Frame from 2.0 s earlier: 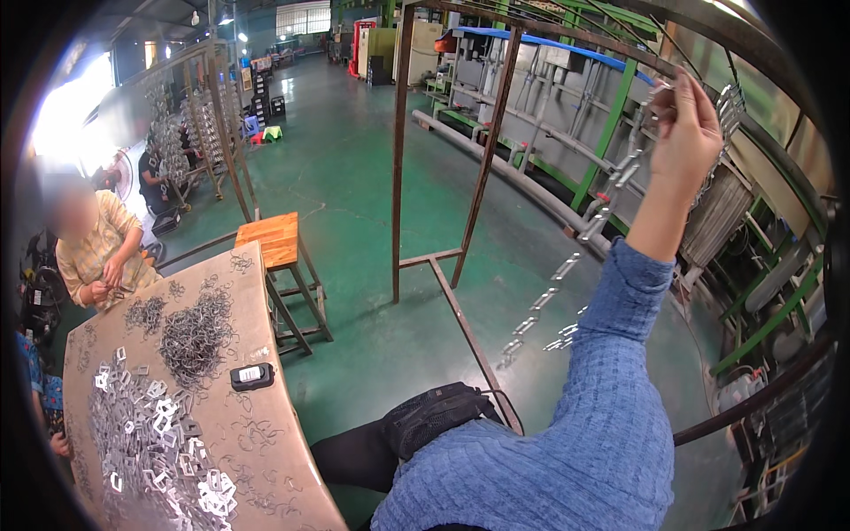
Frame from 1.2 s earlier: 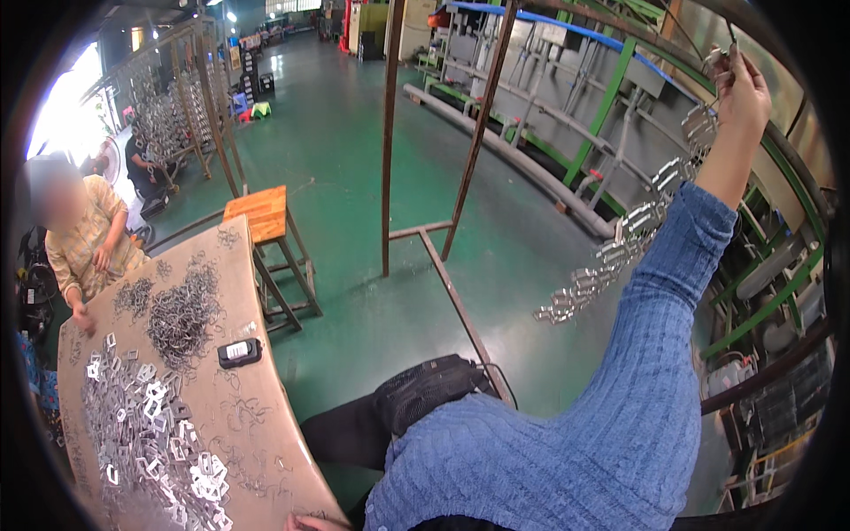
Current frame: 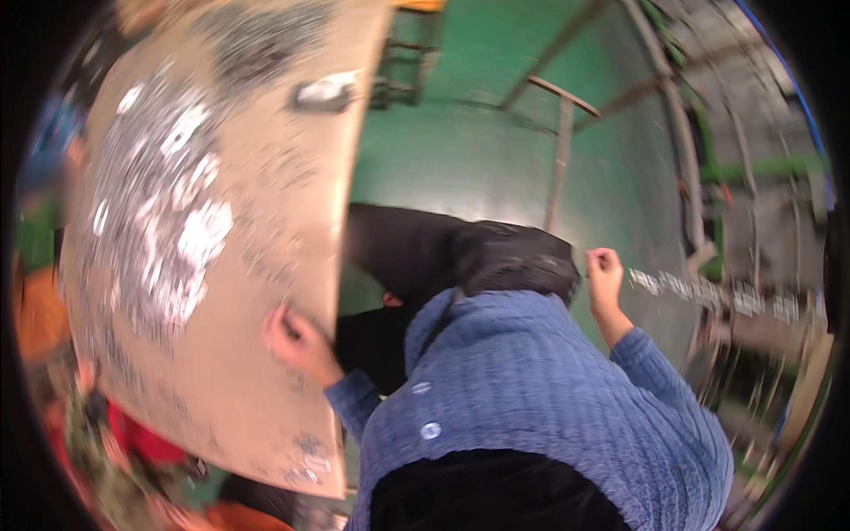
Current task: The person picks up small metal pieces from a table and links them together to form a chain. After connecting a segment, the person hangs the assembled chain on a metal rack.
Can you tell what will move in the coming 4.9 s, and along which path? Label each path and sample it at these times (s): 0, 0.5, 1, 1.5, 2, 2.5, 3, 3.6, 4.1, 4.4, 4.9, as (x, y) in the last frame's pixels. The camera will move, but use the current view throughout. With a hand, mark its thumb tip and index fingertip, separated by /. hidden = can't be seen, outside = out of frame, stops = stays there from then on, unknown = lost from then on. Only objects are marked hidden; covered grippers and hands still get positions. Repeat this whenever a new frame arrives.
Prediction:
bunch of linked metal plates: hidden hidden hidden hidden (208, 247) (260, 273) (265, 309) (284, 359) (295, 319) (308, 299) (320, 293)
open wire ring: hidden hidden hidden hidden hidden hidden hidden (266, 257) (275, 284) (287, 280) (290, 269)
left hand: (291, 312)/(284, 306) (305, 296)/(284, 290) (274, 275)/(249, 269) (248, 249)/(233, 238) (227, 241)/(211, 238) (258, 289)/(254, 291) (266, 319)/(262, 322) (284, 368)/(280, 369) (296, 332)/(289, 333) (308, 315)/(299, 314) (308, 308)/(306, 301)
right hand: (589, 251)/(592, 256) (329, 210)/(314, 201) (234, 238)/(218, 226) (263, 229)/(244, 215) (249, 209)/(249, 197) (252, 242)/(251, 246) (269, 244)/(266, 242) (276, 266)/(274, 258) (270, 276)/(268, 276) (293, 282)/(292, 283) (296, 278)/(295, 278)

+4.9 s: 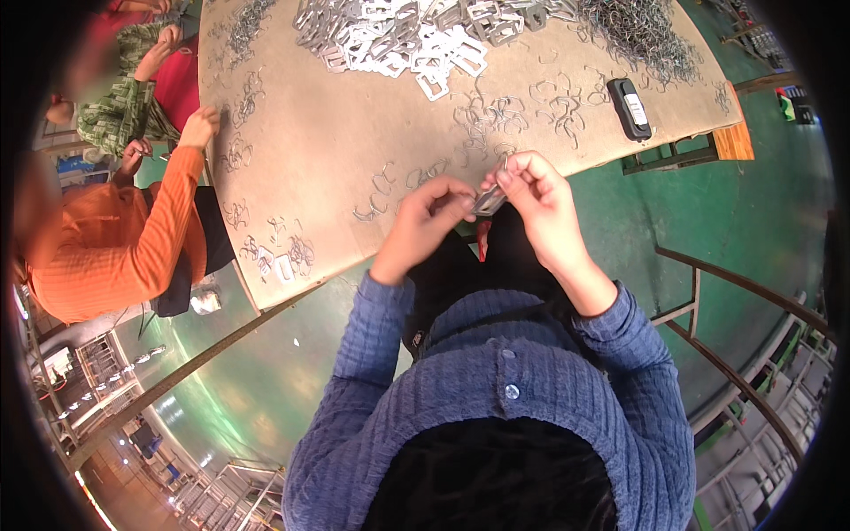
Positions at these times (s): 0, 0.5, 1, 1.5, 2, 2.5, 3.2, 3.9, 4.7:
bunch of linked metal plates: (489, 200) (479, 242) (474, 225) (473, 229) (466, 248) (479, 239) (482, 231) (474, 242) (478, 231)
rectangular metal plate: (433, 84) (431, 82) (459, 179) (455, 198) hidden hidden hidden hidden hidden
rectangular metal plate: hidden hidden hidden hidden hidden hidden hidden (400, 43) (465, 201)
open wire ring: (505, 165) (486, 216) hidden hidden hidden hidden hidden hidden hidden
open wire ring: hidden hidden hidden hidden (505, 141) (506, 157) (485, 209) hidden hidden
left hand: (462, 193)/(464, 186) (441, 91)/(418, 79) (446, 183)/(448, 177) (445, 208)/(443, 197) (449, 250)/(447, 240) (467, 243)/(464, 233) (476, 239)/(473, 229) (422, 67)/(418, 52) (463, 211)/(454, 200)
right hand: (501, 175)/(497, 173) (488, 230)/(490, 221) (481, 223)/(484, 215) (483, 229)/(486, 218) (513, 136)/(514, 135) (515, 146)/(512, 140) (488, 221)/(489, 217) (487, 245)/(493, 238) (490, 236)/(494, 227)

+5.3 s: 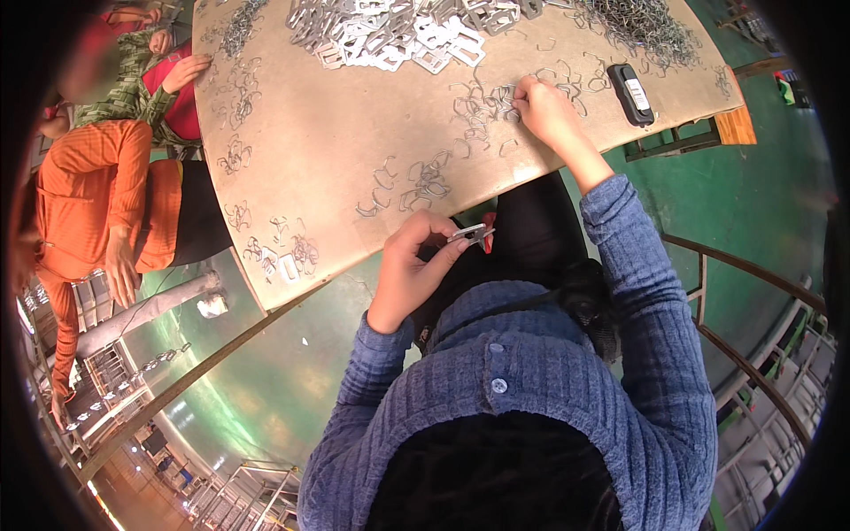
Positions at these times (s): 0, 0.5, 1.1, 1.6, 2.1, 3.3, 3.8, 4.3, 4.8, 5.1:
bunch of linked metal plates: (470, 235) (484, 231) (491, 220) (480, 234) (482, 225) (471, 230) (483, 237) (482, 235) (481, 218) (474, 220)
open wire ring: (513, 101) (518, 121) (495, 200) hidden hidden hidden hidden hidden hidden hidden
open wire ring: hidden hidden hidden hidden hidden hidden hidden (494, 84) (499, 184) (481, 201)
left hand: (462, 243)/(453, 237) (468, 237)/(463, 233) (483, 229)/(476, 221) (439, 103)/(432, 98) (424, 100)/(422, 99) (464, 246)/(460, 240) (477, 251)/(475, 244) (477, 246)/(475, 243) (478, 230)/(473, 225) (479, 232)/(476, 224)
right hand: (521, 101)/(523, 97) (530, 116)/(528, 116) (499, 200)/(497, 201) (494, 240)/(500, 232) (497, 231)/(503, 225) (518, 148)/(522, 139) (501, 115)/(504, 109) (496, 86)/(495, 80) (504, 177)/(499, 174) (489, 211)/(491, 212)

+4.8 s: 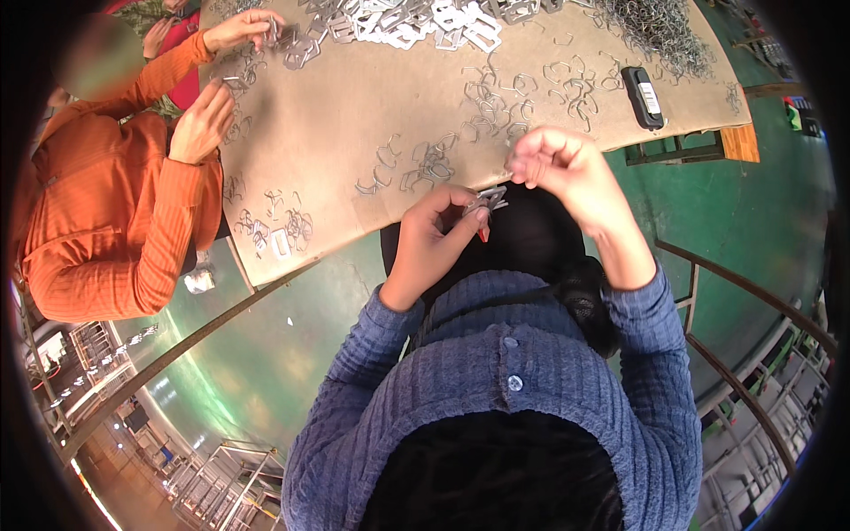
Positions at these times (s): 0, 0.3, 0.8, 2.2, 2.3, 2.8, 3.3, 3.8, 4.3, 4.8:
bunch of linked metal plates: (486, 202) (480, 203) (484, 204) (487, 212) (487, 214) (481, 220) (475, 219) (473, 229) (480, 195) (486, 202)
rectangular metal plate: hidden hidden hidden (457, 157) (455, 190) (458, 201) hidden hidden hidden hidden
open wire ring: (509, 169) (490, 183) (501, 186) hidden hidden hidden hidden hidden hidden hidden
left hand: (482, 214)/(478, 208) (484, 216)/(480, 207) (484, 213)/(482, 209) (438, 150)/(443, 143) (449, 170)/(454, 165) (469, 197)/(472, 192) (485, 226)/(479, 216) (488, 235)/(481, 224) (493, 200)/(490, 190) (502, 205)/(496, 194)
right hand: (515, 161)/(510, 158) (497, 195)/(498, 195) (500, 194)/(499, 202) (494, 220)/(501, 211) (496, 220)/(502, 212) (490, 231)/(495, 220) (521, 173)/(526, 150) (539, 85)/(539, 76) (520, 184)/(518, 174) (503, 197)/(502, 193)

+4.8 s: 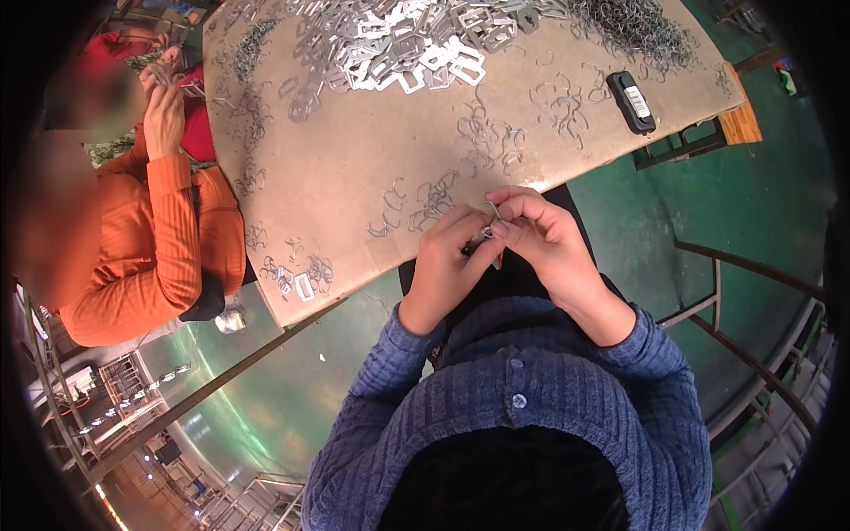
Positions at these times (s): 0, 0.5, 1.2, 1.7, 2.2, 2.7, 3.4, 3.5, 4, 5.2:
rectangular metal plate: hidden hidden (432, 145) (453, 212) (471, 217) (469, 210) hidden hidden hidden hidden
open wire ring: hidden hidden hidden hidden hidden hidden hidden hidden (503, 103) (492, 222)
left hand: (499, 236)/(493, 227) (455, 200)/(458, 177) (416, 144)/(425, 143) (458, 201)/(468, 203) (455, 208)/(465, 193) (446, 203)/(452, 201) (459, 246)/(467, 233) (458, 246)/(466, 233) (473, 246)/(481, 234) (491, 246)/(495, 236)
right hand: (496, 230)/(496, 226) (501, 253)/(513, 245) (496, 252)/(505, 241) (497, 249)/(504, 241) (501, 245)/(506, 236) (497, 248)/(501, 240) (509, 195)/(510, 180) (514, 136)/(513, 130) (515, 117)/(511, 107) (494, 238)/(499, 230)

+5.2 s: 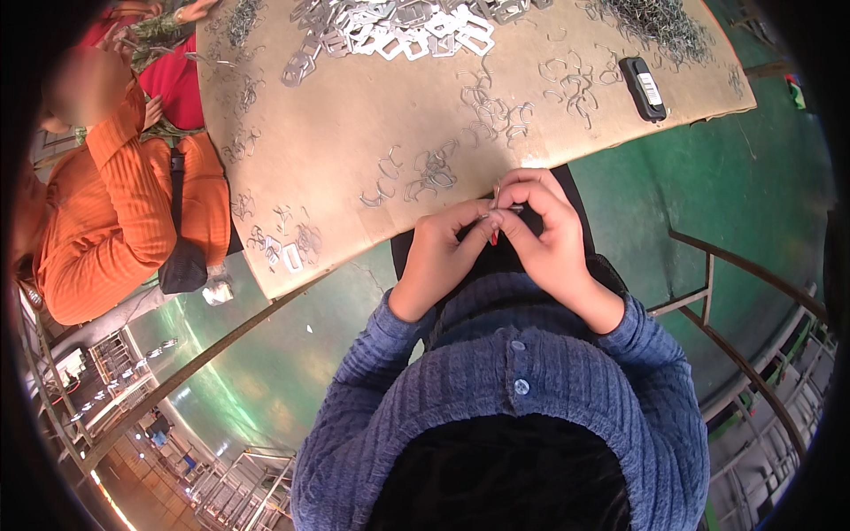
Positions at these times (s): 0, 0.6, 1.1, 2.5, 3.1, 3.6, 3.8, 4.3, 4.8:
bunch of linked metal plates: (490, 215) (473, 223) (484, 220) (466, 223) (472, 215) (470, 217) (469, 215) (466, 220) (470, 224)
rectangular metal plate: hidden (406, 32) (420, 122) hidden hidden hidden hidden hidden hidden
open wire ring: hidden hidden hidden (495, 106) (482, 199) (477, 198) (473, 195) hidden hidden
left hand: (493, 222)/(497, 211) (432, 42)/(406, 25) (407, 118)/(424, 115) (455, 233)/(463, 219) (470, 225)/(470, 215) (472, 227)/(471, 220) (471, 223)/(474, 216) (433, 107)/(419, 90) (436, 100)/(432, 82)
right hand: (498, 214)/(503, 206) (485, 239)/(491, 231) (499, 226)/(500, 221) (495, 109)/(501, 103) (492, 209)/(494, 205) (484, 216)/(485, 212) (479, 214)/(484, 204) (486, 226)/(492, 222) (490, 226)/(496, 221)

